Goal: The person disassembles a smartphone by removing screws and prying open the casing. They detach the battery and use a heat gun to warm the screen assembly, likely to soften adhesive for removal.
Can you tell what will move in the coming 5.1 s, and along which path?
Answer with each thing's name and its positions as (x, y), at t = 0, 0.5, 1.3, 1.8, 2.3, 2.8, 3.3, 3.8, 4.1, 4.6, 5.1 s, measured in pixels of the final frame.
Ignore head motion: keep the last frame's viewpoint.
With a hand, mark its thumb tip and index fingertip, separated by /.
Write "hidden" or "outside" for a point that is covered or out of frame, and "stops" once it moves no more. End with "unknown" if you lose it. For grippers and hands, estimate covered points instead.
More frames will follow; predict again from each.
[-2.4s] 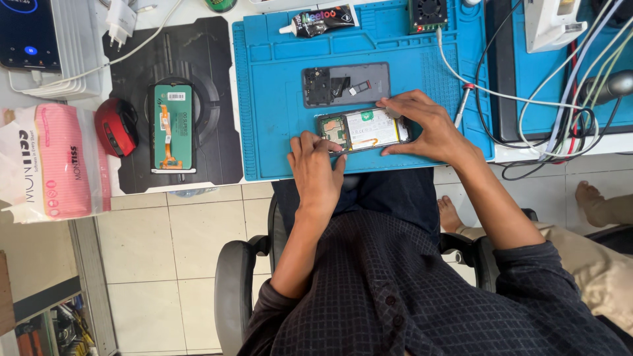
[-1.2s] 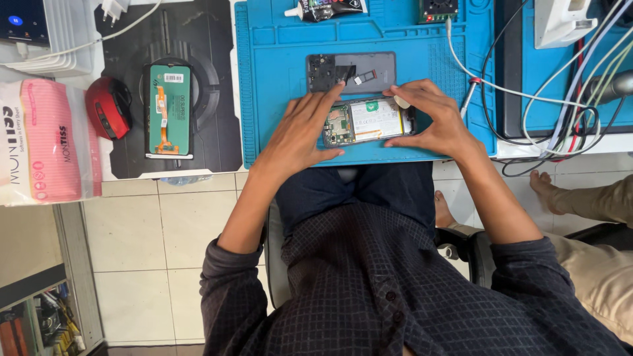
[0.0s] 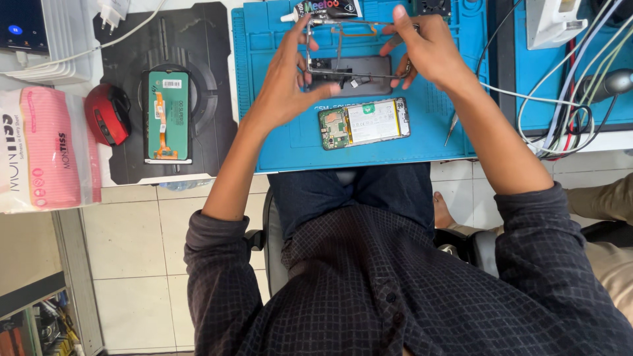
black plastic phone midframe: (361, 49) (354, 66) (350, 75) stops
left hand: (332, 86)/(305, 18) (327, 101)/(305, 34) (325, 104)/(310, 47) (322, 104)/(311, 50) (324, 105)/(312, 49) (327, 108)/(308, 44) (343, 157)/(332, 101) (316, 119)/(306, 55) (314, 114)/(309, 39) (313, 114)/(311, 40) (340, 159)/(331, 88)
right hand: (398, 16)/(388, 33) (382, 57)/(385, 34) unknown

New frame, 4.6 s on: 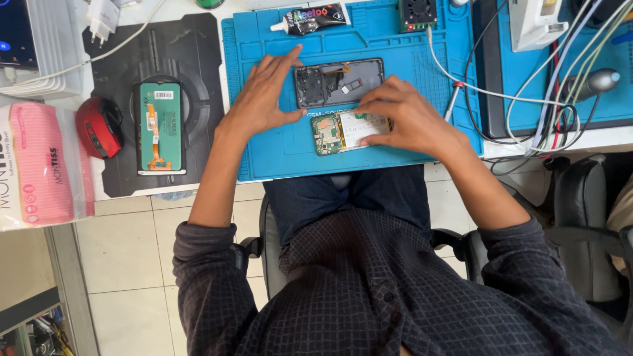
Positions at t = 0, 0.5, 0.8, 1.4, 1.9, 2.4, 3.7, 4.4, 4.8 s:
left hand: (303, 118)/(298, 46) (331, 162)/(319, 92) stops
right hand: (366, 146)/(359, 113) (344, 122)/(342, 115) (341, 119)/(335, 117) (339, 120)/(336, 118) (338, 116)/(341, 115) (342, 134)/(333, 130) (342, 133)/(346, 127) (341, 129)/(338, 131) (346, 138)/(340, 133)

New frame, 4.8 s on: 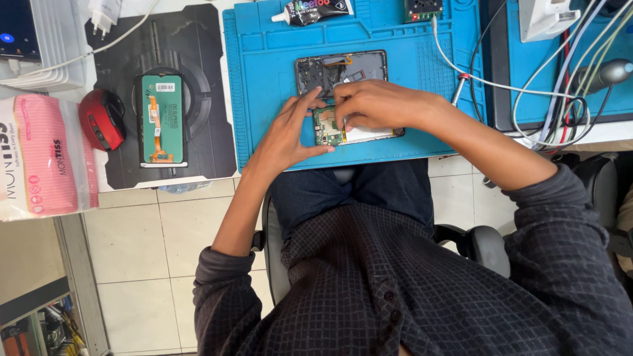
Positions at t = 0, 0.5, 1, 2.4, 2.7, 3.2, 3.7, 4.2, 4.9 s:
smartphone body with screen: (359, 122) (358, 124) (358, 124) (349, 109) (353, 108) (353, 108) (347, 111) (330, 106) (314, 124)
white phone battery: (368, 124) (368, 124) (367, 122) (351, 96) (354, 96) (356, 96) (359, 98) (379, 83) (406, 68)
left hand: (331, 154)/(320, 87) (331, 154)/(325, 90) (338, 152)/(336, 89) (337, 104)/(362, 97) (348, 103)/(359, 80) (349, 103)/(361, 82) (337, 101)/(365, 102) (303, 95)/(351, 89) (310, 123)/(324, 103)
right hand: (348, 132)/(342, 128) (374, 123)/(367, 103) (373, 106)/(372, 101) (346, 108)/(362, 123) (353, 108)/(362, 125) (355, 106)/(363, 124) (366, 100)/(365, 113) (406, 72)/(407, 88) (432, 55)/(415, 46)

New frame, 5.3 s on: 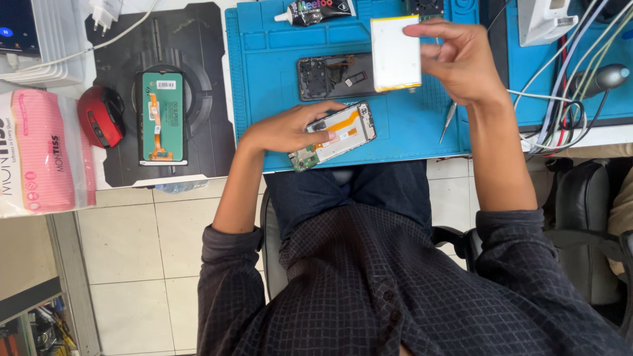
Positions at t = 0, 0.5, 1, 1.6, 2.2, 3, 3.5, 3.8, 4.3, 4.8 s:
smartphone body with screen: (330, 136) (336, 132) (342, 127) (352, 128) stops
white phone battery: (396, 53) (355, 60) (354, 67) stops
left hand: (335, 137)/(344, 107) (341, 144)/(351, 102) (346, 153)/(360, 103) (353, 154)/(364, 95) (334, 157)/(330, 89) (334, 156)/(320, 85) (333, 156)/(324, 90) stops
right hand: (415, 61)/(407, 33) (356, 51)/(351, 22) (356, 65)/(359, 36) (357, 58)/(359, 32) (384, 84)/(385, 84) (356, 134)/(340, 133) (374, 129)/(365, 131) (377, 130)/(371, 129) (390, 113)/(389, 119) (401, 111)/(404, 111)

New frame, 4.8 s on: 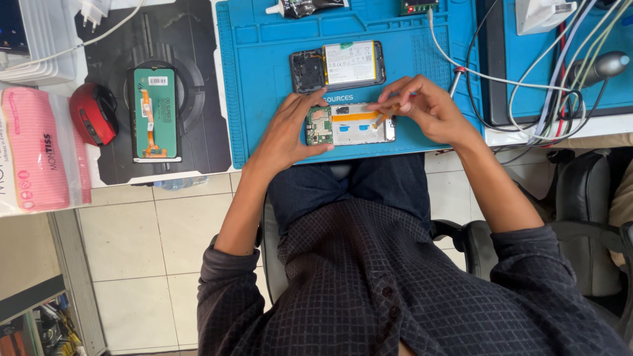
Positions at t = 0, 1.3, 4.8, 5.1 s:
smartphone body with screen: (350, 124) (351, 107) (360, 118) (360, 118)
hot air gun: hidden hidden outside (460, 71)
left hand: (330, 152)/(324, 89) (349, 135)/(313, 66) (344, 151)/(319, 100) (330, 144)/(310, 91)
right hand: (400, 106)/(403, 105) (379, 140)/(378, 115) (482, 26)/outside (459, 64)/(520, 19)

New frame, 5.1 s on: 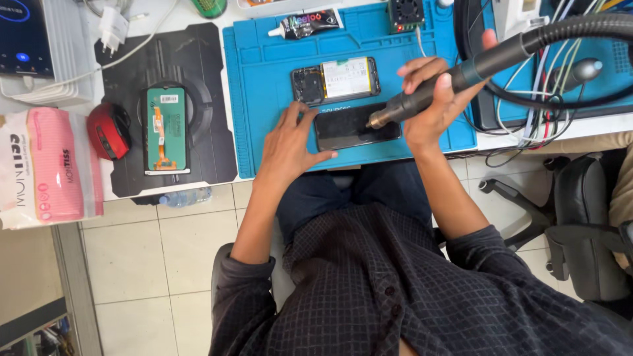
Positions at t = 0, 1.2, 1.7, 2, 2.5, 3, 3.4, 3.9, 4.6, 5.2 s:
hot air gun: (445, 84) (447, 113) (374, 93) (368, 85) (364, 89) (370, 86) (372, 84) (379, 84) (401, 74) (411, 72)
left hand: (334, 157)/(314, 109) (302, 133)/(309, 94) (336, 164)/(317, 101) (334, 163)/(314, 100) (332, 160)/(318, 102) (331, 162)/(320, 105) (331, 161)/(320, 105) (330, 161)/(321, 106) stops
right hand: (443, 77)/(491, 40) (412, 103)/(431, 98) (354, 90)/(365, 84) (349, 81)/(359, 75) (344, 86)/(354, 80) (350, 84)/(360, 78) (351, 83)/(362, 75) (358, 81)/(368, 74) (383, 73)/(390, 65) (391, 72)/(401, 63)

